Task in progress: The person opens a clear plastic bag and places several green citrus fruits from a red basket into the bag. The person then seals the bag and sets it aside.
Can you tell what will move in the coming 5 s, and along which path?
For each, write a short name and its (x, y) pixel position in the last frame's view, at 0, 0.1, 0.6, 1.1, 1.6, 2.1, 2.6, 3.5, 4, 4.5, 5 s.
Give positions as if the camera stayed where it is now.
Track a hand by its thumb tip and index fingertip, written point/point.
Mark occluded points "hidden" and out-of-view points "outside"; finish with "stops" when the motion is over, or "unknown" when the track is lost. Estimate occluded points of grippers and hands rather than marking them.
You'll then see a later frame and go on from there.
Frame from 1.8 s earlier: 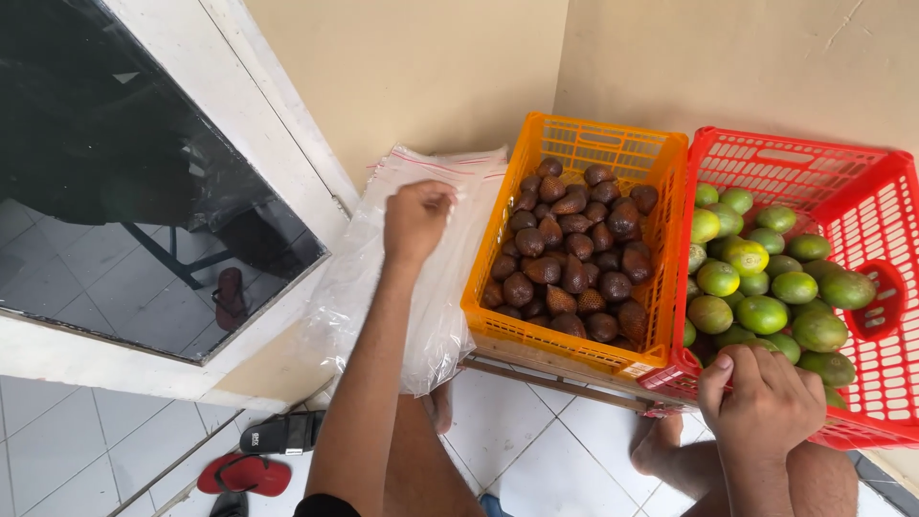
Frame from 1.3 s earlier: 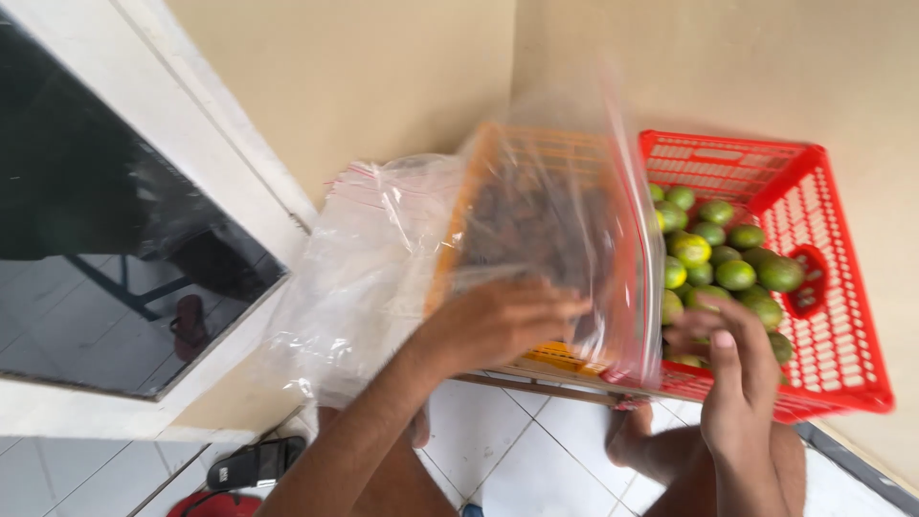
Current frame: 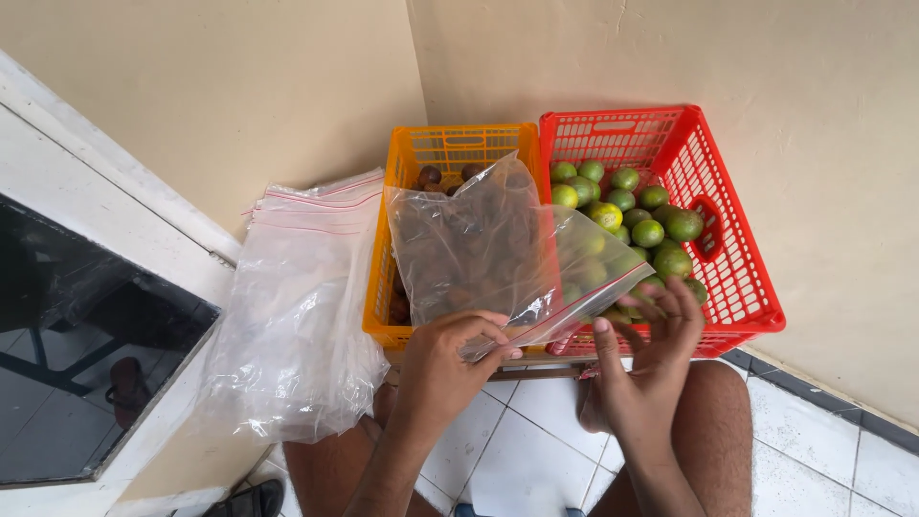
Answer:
clear plastic zip bag: (503, 258) (501, 259) (488, 268) (483, 271) (490, 267) (498, 273) (499, 258) (512, 256) (516, 266) (515, 262) (507, 265)
left hand: (519, 352)/(505, 344) (523, 355)/(505, 345) (515, 321)/(503, 321) (427, 343)/(404, 322) (421, 299)/(430, 292) (442, 283)/(457, 278) (437, 273)/(443, 260) (389, 267)/(410, 232) (423, 261)/(431, 265) (441, 260)/(446, 256) (442, 261)/(451, 268)
right hand: (602, 325)/(670, 279) (606, 321)/(670, 268) (573, 314)/(584, 288) (585, 311)/(578, 301) (606, 284)/(589, 282) (595, 265)/(590, 266) (581, 278)/(587, 247) (623, 259)/(616, 223) (630, 238)/(613, 220) (589, 257)/(591, 220) (570, 259)/(559, 246)

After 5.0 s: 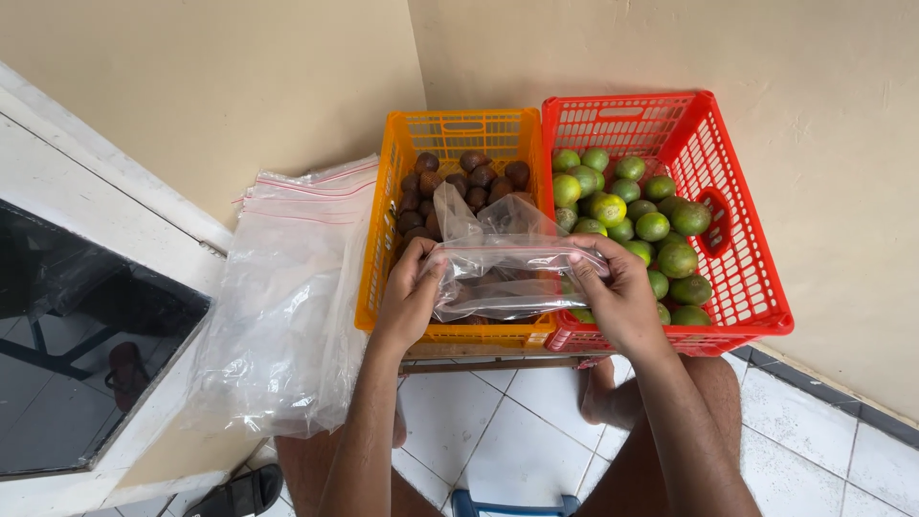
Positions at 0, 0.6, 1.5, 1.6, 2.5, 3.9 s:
left hand: (438, 257)/(448, 264) (442, 263)/(443, 266) (454, 271)/(434, 263) (448, 273)/(437, 266) (449, 297)/(455, 292) (439, 238)/(452, 277)
right hand: (572, 258)/(561, 243) (576, 251)/(548, 241) (562, 263)/(554, 245) (563, 257)/(551, 245) (603, 258)/(590, 248) (594, 251)/(582, 238)

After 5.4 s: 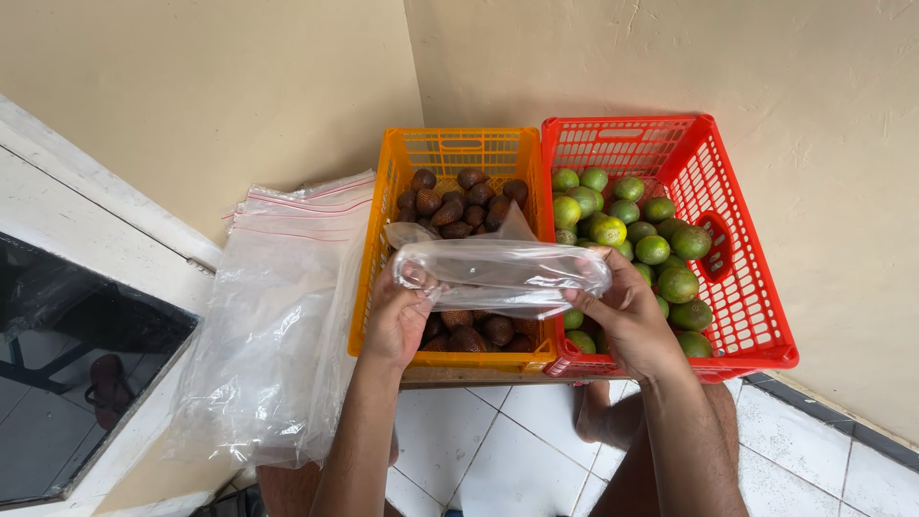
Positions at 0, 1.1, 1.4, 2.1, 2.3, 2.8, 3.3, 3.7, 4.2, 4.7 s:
clear plastic zip bag: (500, 273) (539, 284) (529, 281) (541, 276) (518, 272) (514, 285) (501, 274) (517, 273) (495, 264) (509, 244)
left hand: (425, 295)/(423, 262) (444, 259)/(436, 284) (415, 267)/(426, 267) (498, 318)/(478, 269) (428, 258)/(451, 256) (416, 252)/(426, 273) (431, 265)/(433, 225) (431, 274)/(421, 247) (414, 256)/(408, 248) (465, 288)/(481, 243)
right hand: (559, 290)/(570, 255) (637, 262)/(628, 248) (641, 266)/(627, 249) (633, 249)/(610, 253) (597, 271)/(596, 243) (601, 250)/(579, 260) (567, 300)/(591, 242) (614, 245)/(594, 234) (570, 271)/(557, 275) (555, 263)/(551, 186)

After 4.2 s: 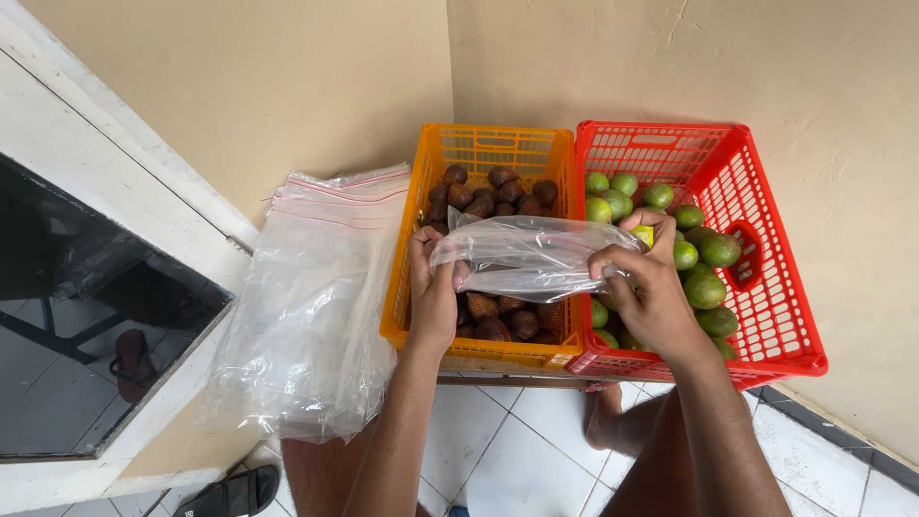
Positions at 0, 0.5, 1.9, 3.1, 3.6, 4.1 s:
clear plastic zip bag: (528, 257) (544, 238) (495, 266) (503, 267) (512, 261) (510, 258)
left hand: (449, 245)/(444, 237) (500, 278)/(519, 235) (434, 282)/(447, 273) (462, 284)/(454, 276) (472, 256)/(469, 245) (466, 256)/(467, 241)
right hand: (602, 268)/(590, 271) (587, 260)/(588, 185) (501, 296)/(468, 251) (531, 280)/(491, 268) (636, 221)/(633, 205) (636, 240)/(628, 211)

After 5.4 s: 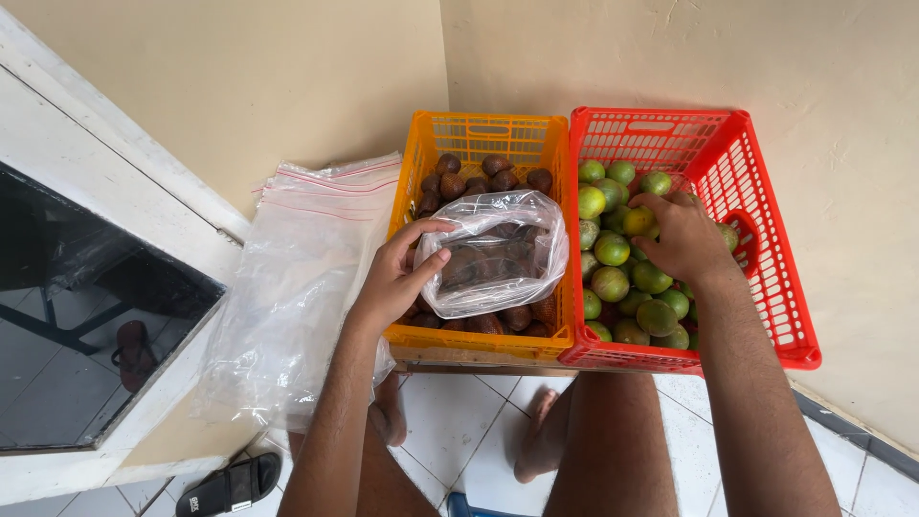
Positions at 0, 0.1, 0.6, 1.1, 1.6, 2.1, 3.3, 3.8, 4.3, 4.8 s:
clear plastic zip bag: (492, 254) (491, 254) (492, 252) (469, 249) (474, 245) (474, 236) (465, 227) (469, 229) (477, 237) (460, 230)
yellow-green citrus fruit: (639, 220) (639, 217) (610, 186) (497, 233) (509, 229) (508, 227) (498, 232) (507, 228) (502, 228) (488, 238)
left hand: (447, 252)/(451, 231) (446, 251)/(450, 230) (445, 251)/(450, 228) (441, 248)/(442, 216) (439, 253)/(440, 203) (437, 241)/(437, 187) (433, 239)/(421, 173) (433, 242)/(424, 177) (440, 254)/(439, 184) (433, 251)/(418, 175)
right hand: (638, 241)/(638, 202) (638, 237)/(638, 200) (591, 197)/(599, 162) (513, 246)/(498, 207) (524, 237)/(514, 220) (533, 227)/(516, 218) (511, 238)/(499, 225) (531, 230)/(507, 225) (543, 244)/(521, 243) (494, 243)/(483, 228)

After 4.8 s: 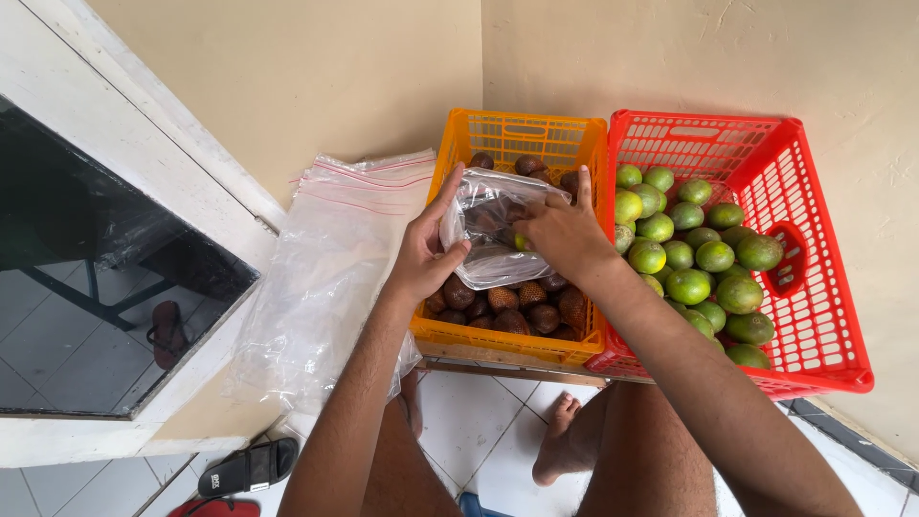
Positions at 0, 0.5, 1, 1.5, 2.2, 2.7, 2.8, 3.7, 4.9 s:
clear plastic zip bag: (500, 230) (504, 229) (517, 232) (524, 229) (528, 231) (525, 232) (524, 233) (508, 230) (511, 231)
yellow-green citrus fruit: (524, 240) (532, 224) (545, 228) (552, 227) (552, 227) (552, 227) (552, 227) hidden hidden
green citrus fruit: (646, 257) (646, 257) (646, 257) (649, 255) (652, 251) (697, 188) (671, 189) (513, 230) (517, 229)
left hand: (471, 249)/(461, 173) (472, 253)/(466, 174) (476, 255)/(475, 176) stops
right hand: (530, 246)/(519, 230) (548, 239)/(530, 205) (577, 230)/(555, 211) (582, 220)/(570, 205) (632, 266)/(647, 234) (704, 165)/(685, 169) (659, 185)/(652, 180) (519, 247)/(531, 233) (521, 234)/(527, 218)

